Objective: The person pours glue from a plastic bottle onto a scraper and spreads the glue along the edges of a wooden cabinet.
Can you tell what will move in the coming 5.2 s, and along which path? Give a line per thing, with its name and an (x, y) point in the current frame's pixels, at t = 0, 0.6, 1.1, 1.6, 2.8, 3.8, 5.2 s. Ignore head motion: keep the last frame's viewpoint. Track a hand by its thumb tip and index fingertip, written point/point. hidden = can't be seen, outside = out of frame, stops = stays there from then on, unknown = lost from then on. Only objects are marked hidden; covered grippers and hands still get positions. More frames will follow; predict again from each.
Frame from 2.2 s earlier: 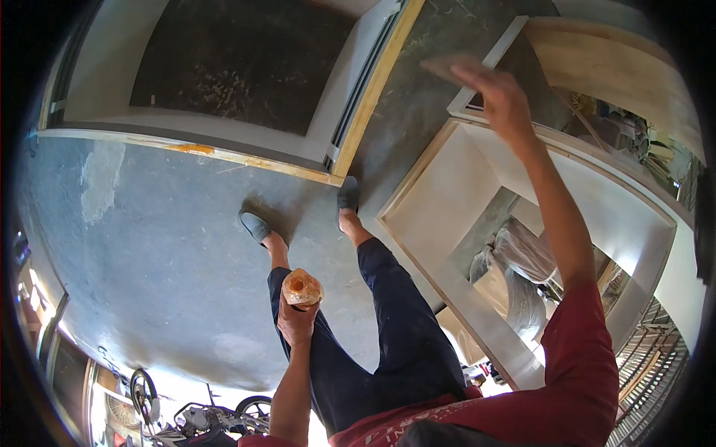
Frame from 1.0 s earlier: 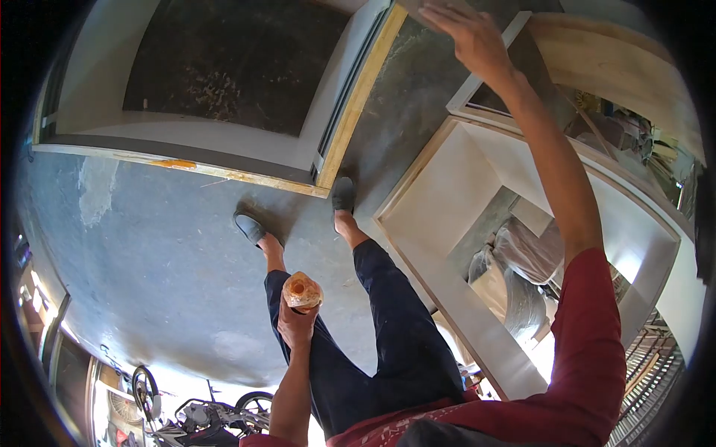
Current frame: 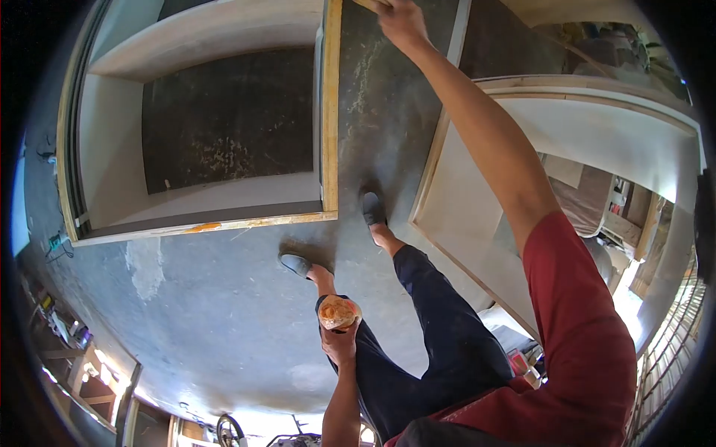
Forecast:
plastic glue bottle: (338, 313) (341, 313) (339, 318) (338, 324) (237, 333) (151, 345) (165, 334)
flat brown scraper: (371, 4) (357, 84) (362, 184) (334, 228) (244, 256) (183, 254) (155, 263)
left hand: (355, 318)/(327, 315) (360, 317)/(328, 312) (357, 324)/(325, 316) (355, 329)/(325, 324) (254, 342)/(229, 327) (160, 358)/(152, 340) (172, 347)/(158, 324)
right hand: (378, 13)/(367, 0) (387, 86)/(362, 68) (374, 212)/(345, 195) (355, 247)/(330, 228) (244, 270)/(227, 250) (186, 273)/(170, 253) (158, 278)/(143, 261)

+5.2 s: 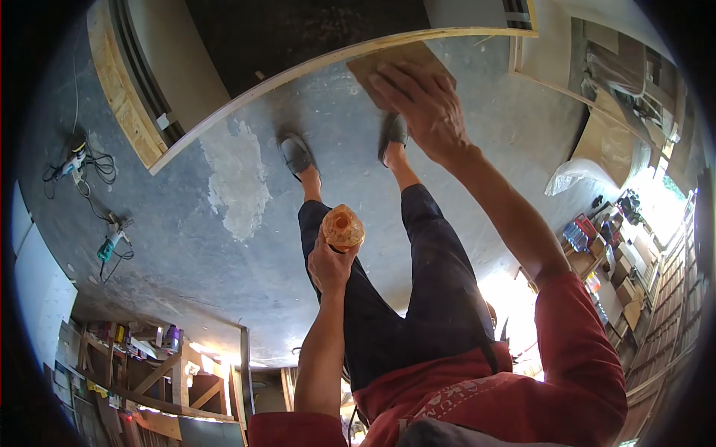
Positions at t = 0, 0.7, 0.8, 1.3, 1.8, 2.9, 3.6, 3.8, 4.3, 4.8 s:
flat brown scraper: (401, 74) (405, 66) (408, 78) (425, 58) (362, 78) (382, 71) (323, 88) (315, 101) (320, 105) (399, 65)
right hand: (394, 103)/(376, 77) (403, 93)/(382, 69) (411, 97)/(388, 74) (426, 80)/(404, 59) (356, 108)/(334, 84) (373, 104)/(351, 77) (316, 126)/(291, 99) (309, 131)/(285, 107) (314, 135)/(287, 111) (397, 91)/(377, 67)

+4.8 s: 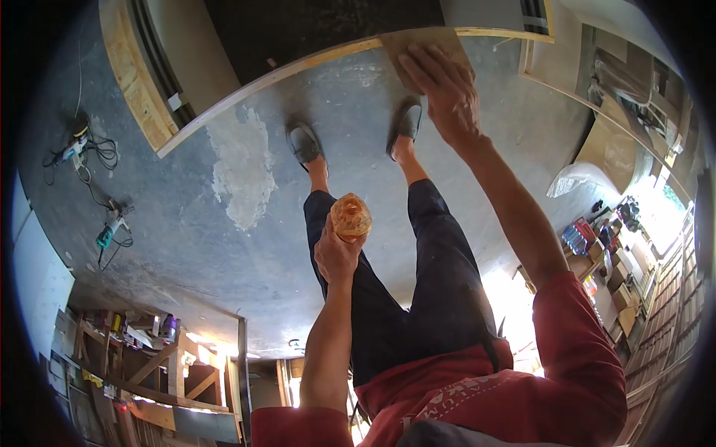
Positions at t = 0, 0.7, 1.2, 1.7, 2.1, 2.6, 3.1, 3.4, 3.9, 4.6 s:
plastic glue bottle: (350, 218) (357, 214) (358, 213) (356, 214) (355, 212) (350, 214) (356, 211) (366, 207) stops
flat brown scraper: (425, 59) (509, 57) (535, 54) (548, 53) (446, 60) (340, 84) (450, 130) (567, 90) (570, 72) (553, 61)
left hand: (365, 234)/(331, 211) (372, 230)/(340, 209) (374, 227)/(341, 205) (373, 228)/(339, 207) (369, 227)/(336, 207) (365, 230)/(331, 210) (372, 226)/(339, 204) (382, 221)/(350, 197) (386, 220)/(354, 196) (388, 219)/(351, 197)
right hand: (421, 85)/(403, 59) (516, 72)/(501, 50) (541, 69)/(528, 49) (556, 68)/(545, 48) (452, 87)/(435, 55) (329, 114)/(305, 89) (473, 131)/(459, 110) (567, 103)/(567, 84) (569, 72)/(566, 59) (558, 76)/(550, 57)

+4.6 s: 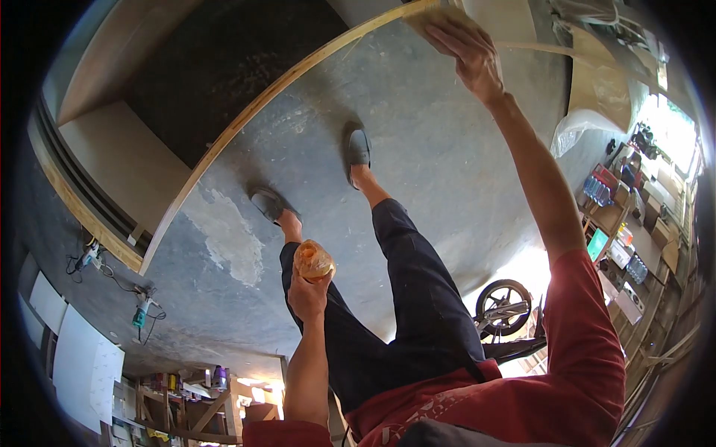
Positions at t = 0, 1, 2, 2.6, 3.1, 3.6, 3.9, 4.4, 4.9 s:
plastic glue bottle: (313, 261) (311, 264) (307, 265) (304, 266) (299, 269) (280, 281) (280, 275) (287, 267) (280, 275)
flat brown scraper: (440, 27) (395, 36) (290, 112) (243, 173) (203, 223) (430, 154) (436, 78) (420, 59) (456, 106)
left hand: (333, 270)/(296, 258) (328, 273)/(294, 262) (325, 276)/(290, 264) (322, 276)/(288, 266) (314, 282)/(283, 270) (297, 291)/(267, 276) (299, 284)/(266, 269) (304, 273)/(271, 264) (302, 281)/(262, 265)
right hand: (458, 40)/(432, 24) (411, 45)/(382, 31) (289, 143)/(264, 125) (246, 195)/(219, 180) (229, 231)/(217, 225) (411, 157)/(391, 150) (418, 69)/(396, 62) (394, 41)/(393, 47) (469, 123)/(438, 132)

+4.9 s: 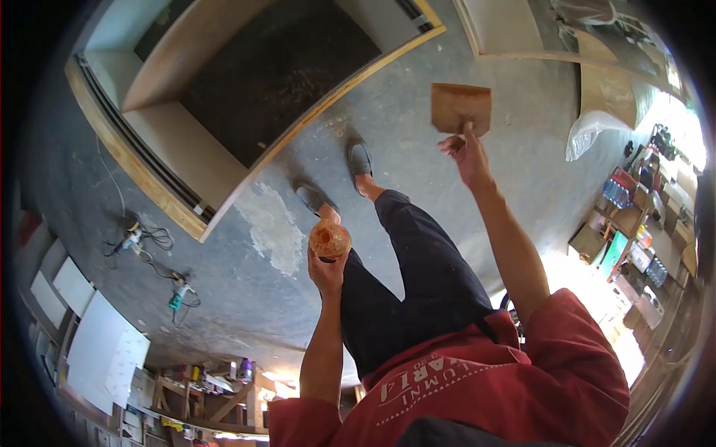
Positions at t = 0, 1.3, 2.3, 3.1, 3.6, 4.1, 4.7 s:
plastic glue bottle: (329, 240) outside outside outside outside outside outside
flat brown scraper: (461, 110) (478, 427) (521, 379) (506, 401) (504, 400) (503, 405) (500, 408)
left hand: (347, 245)/(314, 232) outside outside outside outside outside outside
right hand: (471, 121)/(450, 130) (485, 431)/(480, 412) (526, 381)/(520, 373) (509, 404)/(504, 399) (507, 403)/(503, 396) (505, 408)/(501, 401) (502, 411)/(497, 406)

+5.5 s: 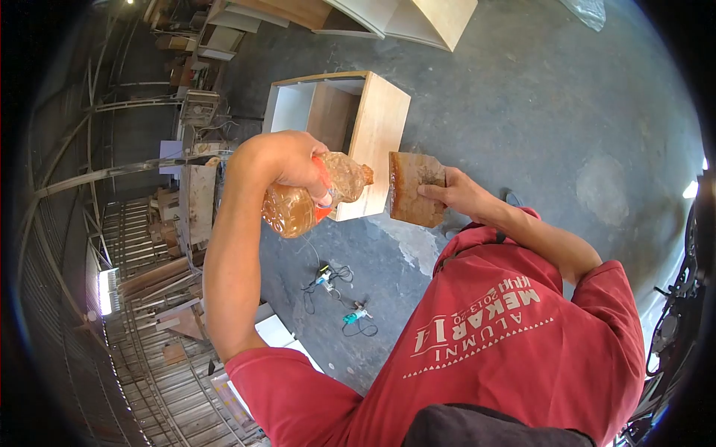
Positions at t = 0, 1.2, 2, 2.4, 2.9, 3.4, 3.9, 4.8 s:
plastic glue bottle: (314, 192) (308, 187) (326, 177) (327, 174) (316, 172) (325, 204) (343, 221) (296, 217)
flat brown scraper: (416, 189) (400, 179) (421, 172) (423, 159) (417, 162) (394, 165) (325, 169) (285, 170)
left hand: (320, 208)/(321, 166) (308, 207)/(321, 170) (337, 190)/(333, 163) (334, 188)/(336, 163) (311, 194)/(332, 154) (321, 230)/(324, 177) (353, 241)/(331, 204) (306, 225)/(288, 212)
right hand: (419, 189)/(414, 185) (412, 187)/(404, 179) (430, 183)/(419, 174) (431, 170)/(423, 163) (429, 172)/(419, 163) (429, 176)/(405, 159) (339, 177)/(328, 166) (296, 166)/(282, 171)

